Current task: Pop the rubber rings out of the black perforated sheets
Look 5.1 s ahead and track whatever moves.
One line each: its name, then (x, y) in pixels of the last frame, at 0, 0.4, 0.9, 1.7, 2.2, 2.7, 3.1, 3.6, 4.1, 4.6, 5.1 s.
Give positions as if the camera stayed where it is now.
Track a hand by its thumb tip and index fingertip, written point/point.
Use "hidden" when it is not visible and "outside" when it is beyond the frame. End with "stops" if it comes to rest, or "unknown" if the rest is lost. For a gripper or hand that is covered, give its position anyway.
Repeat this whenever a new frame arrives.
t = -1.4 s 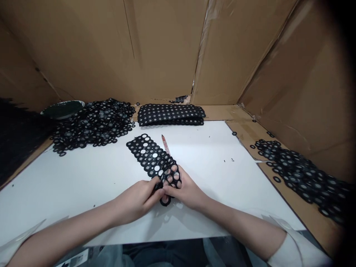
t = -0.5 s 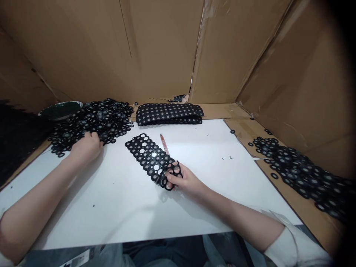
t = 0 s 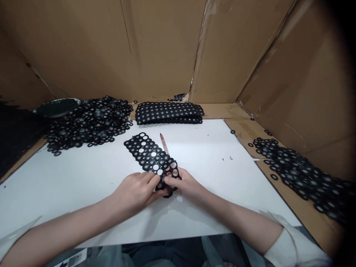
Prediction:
black perforated rubber sheet: (154, 160) (156, 162) (156, 163) (156, 164) (157, 165) (158, 168) (157, 165) (158, 172) (160, 175) (161, 178) (161, 179)
black rubber ring: hidden (112, 137) (112, 149) stops
left hand: (164, 190)/(157, 187) (117, 152)/(117, 159) (150, 177)/(145, 174) (159, 175)/(160, 180) (150, 169)/(151, 171) (143, 157)/(143, 167) (164, 171)/(167, 170) (152, 151)/(156, 153) (158, 155)/(160, 162) (154, 179)/(161, 174) (110, 132)/(104, 131)
right hand: (164, 178)/(166, 178) (166, 179)/(170, 175) (163, 181)/(170, 177) (164, 180)/(169, 175) (165, 178)/(172, 173) (164, 183)/(166, 175) (165, 177)/(166, 177) (164, 189)/(165, 183) (166, 183)/(164, 182) (169, 182)/(169, 185) (169, 182)/(175, 182)

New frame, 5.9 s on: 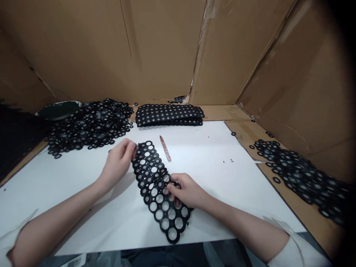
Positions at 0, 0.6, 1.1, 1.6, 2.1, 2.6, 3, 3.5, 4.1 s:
black perforated rubber sheet: (160, 188) (162, 182) (168, 170) (169, 172) (168, 174) (169, 175) (167, 183) (166, 192) (167, 191)
left hand: (142, 150)/(142, 159) (150, 163)/(154, 169) (160, 184)/(163, 178) (159, 170)/(157, 179) (149, 161)/(151, 164) (157, 172)/(158, 178) (159, 170)/(163, 172) (148, 157)/(151, 159) (161, 172)/(166, 174)
right hand: (167, 186)/(167, 190) (163, 190)/(168, 190) (165, 181)/(171, 179) (165, 179)/(169, 182) (167, 176)/(168, 176) (167, 178)/(168, 176) (162, 185)/(162, 187) (164, 189)/(161, 188) (165, 185)/(162, 185)

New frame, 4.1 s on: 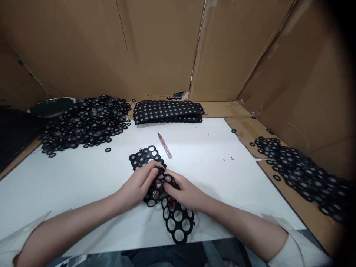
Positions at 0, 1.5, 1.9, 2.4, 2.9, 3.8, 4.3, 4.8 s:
black perforated rubber sheet: (166, 191) (167, 199) (169, 201) (173, 196) (172, 197) (175, 194) (174, 196) (178, 196)
left hand: (159, 171)/(165, 172) (145, 153)/(150, 156) (161, 178)/(164, 174) (157, 177)/(160, 168) (148, 163)/(151, 166) (144, 159)/(148, 159) (160, 176)/(163, 175) (155, 173)/(157, 172)
right hand: (163, 185)/(161, 185) (165, 184)/(165, 186) (162, 183)/(163, 182) (165, 184)/(166, 178) (165, 183)/(171, 177) (168, 180)/(170, 174) (168, 183)/(166, 176) (172, 182)/(167, 173)

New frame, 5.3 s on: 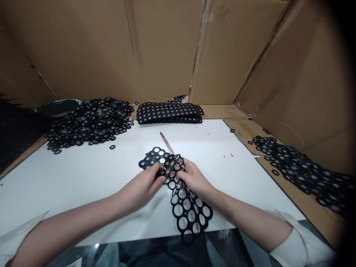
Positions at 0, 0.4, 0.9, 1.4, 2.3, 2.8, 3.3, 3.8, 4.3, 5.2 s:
black perforated rubber sheet: (181, 188) (181, 191) (185, 194) (186, 195) (186, 199) (185, 205) (181, 205) (185, 207) stops
black rubber ring: hidden (146, 193) (151, 207) (130, 154) hidden hidden hidden hidden hidden hidden
left hand: (166, 177)/(166, 174) (149, 151)/(151, 155) (148, 209)/(161, 200) (130, 159)/(136, 153) (162, 164)/(157, 160) (153, 147)/(154, 151) (153, 146)/(155, 154) (166, 161)/(167, 165) (168, 169)/(169, 169) (161, 159)/(163, 165)
right hand: (176, 175)/(171, 166) (176, 176)/(171, 167) (177, 163)/(177, 171) (176, 166)/(177, 173) (172, 171)/(170, 173) (169, 177)/(168, 179) (170, 176)/(170, 181) (170, 175)/(170, 180) (171, 173)/(169, 174) (171, 174)/(174, 169)

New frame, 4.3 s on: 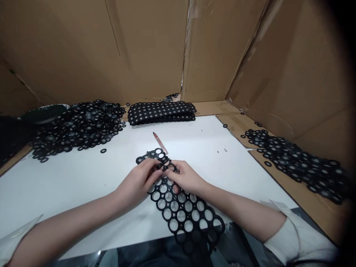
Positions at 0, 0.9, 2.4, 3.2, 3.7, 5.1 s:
left hand: (160, 169)/(163, 169) (153, 160)/(156, 165) (152, 159)/(155, 156) (159, 166)/(162, 165) (157, 166)/(160, 164) (135, 149)/(135, 141)
right hand: (165, 173)/(162, 174) (164, 174)/(167, 169) (164, 167)/(163, 165) (169, 169)/(168, 169) (167, 170)/(168, 171) (169, 165)/(164, 160)

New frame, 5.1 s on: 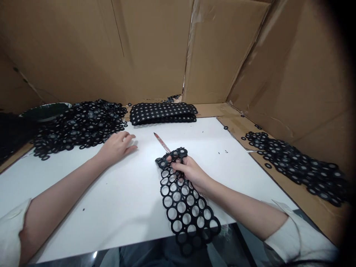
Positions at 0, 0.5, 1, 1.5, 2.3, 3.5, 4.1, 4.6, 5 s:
black perforated rubber sheet: (184, 200) (184, 204) (179, 207) (178, 206) (183, 202) (169, 199) stops
pink pencil: (162, 142) (162, 142) (162, 142) (162, 142) (162, 142) (169, 140) (167, 152) (170, 153) (171, 154)
left hand: (136, 148)/(136, 141) (157, 167)/(158, 158) (133, 149)/(139, 154) (142, 146)/(145, 153) (152, 182)/(156, 173) (145, 178)/(146, 180) (145, 178)/(144, 184) (145, 177)/(145, 182) (148, 176)/(146, 178)
right hand: (171, 164)/(165, 160) (166, 171)/(160, 166) (162, 173)/(158, 177) (163, 171)/(158, 175) (171, 148)/(173, 146) (169, 141)/(167, 140) (174, 134)/(171, 147) (158, 158)/(163, 163) (160, 159)/(164, 162)

